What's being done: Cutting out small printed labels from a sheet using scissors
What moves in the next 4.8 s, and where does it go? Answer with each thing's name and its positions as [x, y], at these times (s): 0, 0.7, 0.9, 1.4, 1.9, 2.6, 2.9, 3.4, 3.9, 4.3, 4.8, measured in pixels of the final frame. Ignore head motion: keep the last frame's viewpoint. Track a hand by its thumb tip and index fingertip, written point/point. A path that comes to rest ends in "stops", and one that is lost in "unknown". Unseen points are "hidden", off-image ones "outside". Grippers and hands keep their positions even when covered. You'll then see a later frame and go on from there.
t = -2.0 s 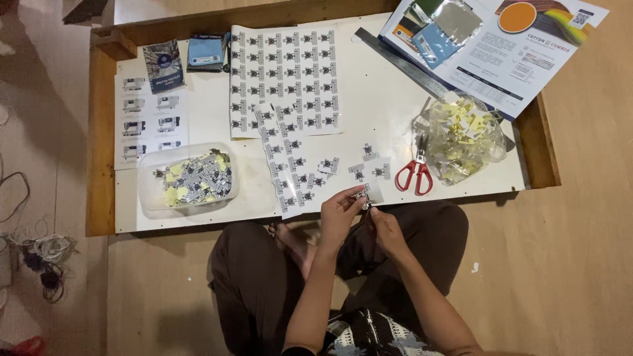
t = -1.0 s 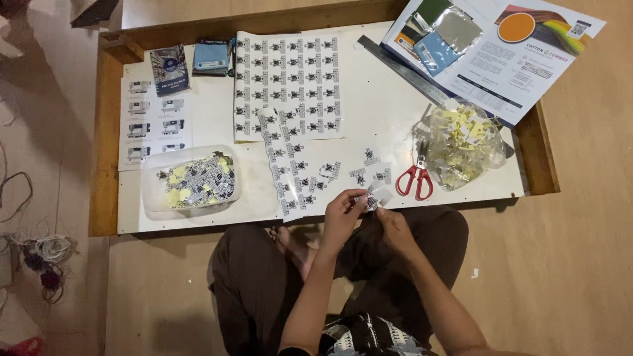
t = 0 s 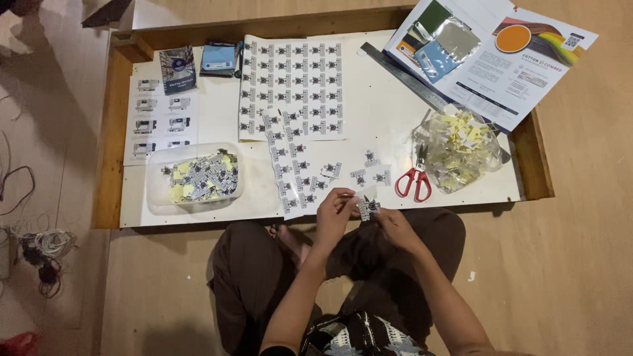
left hand: [356, 198]/[354, 194] [363, 196]/[361, 189] [360, 193]/[358, 187] [365, 201]/[361, 196] [363, 201]/[360, 197] [364, 201]/[357, 194] [362, 202]/[356, 193] [361, 204]/[352, 194] [360, 209]/[352, 195] [363, 213]/[357, 198] [362, 208]/[353, 193]

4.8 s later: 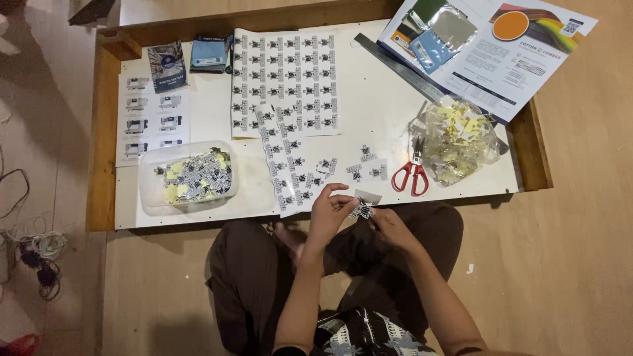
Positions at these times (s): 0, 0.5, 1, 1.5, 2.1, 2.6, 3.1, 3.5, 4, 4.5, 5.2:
left hand: [357, 203]/[348, 188] [355, 204]/[347, 185] [353, 207]/[346, 185] [352, 205]/[347, 183] [351, 205]/[345, 184] [357, 205]/[348, 189] [359, 202]/[353, 195] [357, 198]/[354, 193] [355, 198]/[354, 194] [355, 199]/[355, 196] [358, 203]/[358, 198]

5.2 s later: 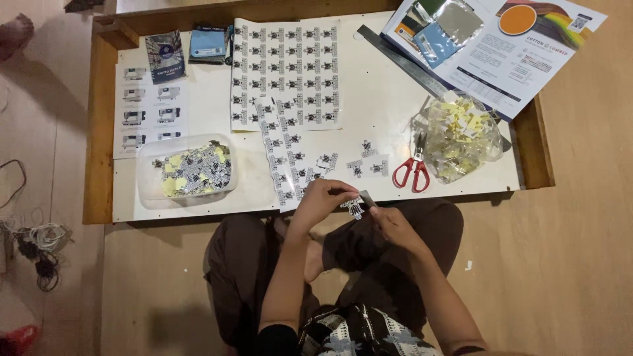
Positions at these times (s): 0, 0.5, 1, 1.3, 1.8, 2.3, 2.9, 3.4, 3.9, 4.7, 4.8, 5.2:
small black thread snips: [370, 204] [369, 205] [366, 198] [364, 192] [362, 189] [370, 187] [353, 197] [377, 185] [476, 141] [397, 180] [385, 181] [378, 180]
small printed label: [354, 207] [356, 207] [354, 199] [354, 190] [349, 188] [250, 163] hidden hidden hidden hidden hidden hidden
left hand: [359, 198]/[359, 194] [361, 199]/[360, 194] [358, 190]/[359, 185] [359, 182]/[359, 177] [352, 182]/[353, 176] [242, 166]/[239, 161] [305, 158]/[292, 148] [338, 168]/[326, 157] [338, 166]/[334, 158] [334, 166]/[334, 160] [337, 166]/[333, 159] [339, 166]/[325, 154]
right hand: [370, 208]/[379, 232] [372, 207]/[376, 231] [370, 199]/[373, 223] [366, 189]/[368, 212] [363, 188]/[369, 208] [356, 195]/[363, 188] [355, 204]/[356, 193] [368, 187]/[370, 183] [464, 140]/[471, 145] [390, 175]/[390, 176] [380, 179]/[377, 180] [375, 182]/[373, 183]

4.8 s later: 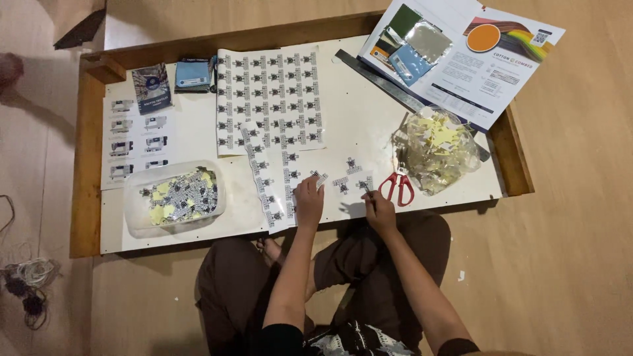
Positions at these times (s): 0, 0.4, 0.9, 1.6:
small printed label: [318, 179] [318, 179] [322, 182] [352, 200]
left hand: [323, 185]/[318, 179] [325, 185]/[310, 174] [325, 185]/[320, 182] [354, 206]/[352, 196]

